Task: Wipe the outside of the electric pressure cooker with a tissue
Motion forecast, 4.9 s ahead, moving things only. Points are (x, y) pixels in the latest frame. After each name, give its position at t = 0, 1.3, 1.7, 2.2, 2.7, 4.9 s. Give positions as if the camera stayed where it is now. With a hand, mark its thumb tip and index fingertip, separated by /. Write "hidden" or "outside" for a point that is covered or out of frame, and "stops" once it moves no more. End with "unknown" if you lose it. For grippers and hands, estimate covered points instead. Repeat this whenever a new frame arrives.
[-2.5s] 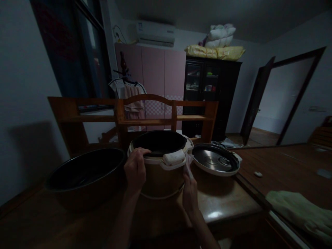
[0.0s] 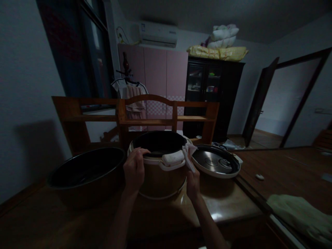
white tissue: (190, 156) (190, 158) (190, 158) (194, 176) (194, 154) (194, 154)
right hand: (188, 169)/(185, 153) (187, 172)/(181, 162) (190, 170)/(184, 159) (199, 187)/(194, 183) (190, 162)/(187, 153) (191, 163)/(187, 154)

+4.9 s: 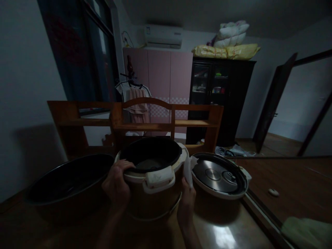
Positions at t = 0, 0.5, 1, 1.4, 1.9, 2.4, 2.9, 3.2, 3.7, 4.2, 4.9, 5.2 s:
white tissue: (188, 169) (186, 171) (184, 173) (182, 175) (177, 202) (188, 178) (180, 190) (175, 200) (181, 190) (162, 206) (151, 206) (152, 213)
electric pressure cooker body: (152, 178) (145, 181) (143, 183) (146, 181) (148, 180) (149, 180) (147, 180) (143, 181) (141, 182) (141, 184) stops

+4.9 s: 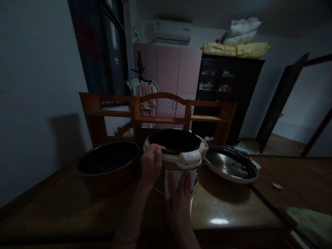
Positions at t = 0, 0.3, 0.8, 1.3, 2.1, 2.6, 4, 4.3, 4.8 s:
white tissue: (179, 182) (180, 187) (204, 195) (208, 197) (214, 199) (216, 203) (201, 169) (204, 162) (203, 168)
right hand: (175, 198)/(171, 175) (187, 194)/(186, 176) (209, 193)/(209, 184) unknown

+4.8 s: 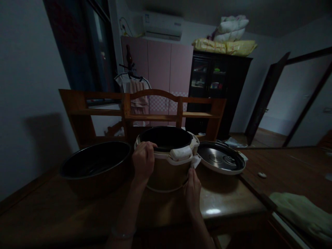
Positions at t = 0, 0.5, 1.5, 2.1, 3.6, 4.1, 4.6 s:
white tissue: (195, 163) (191, 173) (188, 176) (188, 176) (196, 156) (193, 170) (189, 174)
right hand: (191, 170)/(190, 164) (185, 182)/(186, 175) (180, 190)/(183, 180) (180, 189)/(183, 179) (193, 165)/(192, 157) (188, 179)/(189, 173) (183, 185)/(186, 176)

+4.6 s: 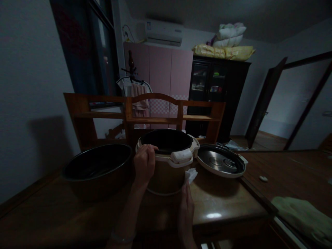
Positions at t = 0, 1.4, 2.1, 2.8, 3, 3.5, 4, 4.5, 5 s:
white tissue: (190, 176) (160, 175) (157, 198) (199, 175) (187, 173) (164, 180) (159, 177) (149, 183) (163, 190)
right hand: (184, 188)/(187, 179) (166, 194)/(158, 177) (165, 212)/(154, 202) (201, 194)/(196, 181) (192, 189)/(184, 177) (179, 190)/(164, 183) (173, 187)/(156, 178) (159, 193)/(149, 186) (180, 199)/(164, 195)

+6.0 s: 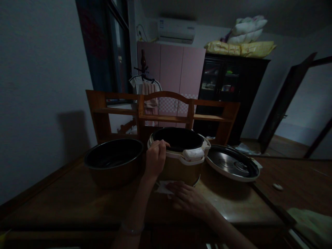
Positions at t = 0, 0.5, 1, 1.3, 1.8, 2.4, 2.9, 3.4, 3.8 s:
white tissue: (164, 188) (191, 178) (169, 174) (164, 183) (179, 185) (195, 173) (168, 182) (207, 187) (223, 189)
left hand: (164, 142)/(171, 147) (164, 142)/(171, 147) (163, 142)/(171, 146) (163, 142)/(171, 146) (163, 142)/(171, 146) (163, 142)/(171, 146) (165, 143)/(171, 149) (166, 142)/(169, 148) (160, 139)/(163, 146)
right hand: (175, 202)/(169, 195) (199, 190)/(191, 186) (178, 185)/(170, 181) (173, 195)/(167, 191) (189, 196)/(181, 191) (198, 187)/(191, 173) (176, 200)/(171, 193) (212, 199)/(207, 185) (232, 197)/(222, 185)

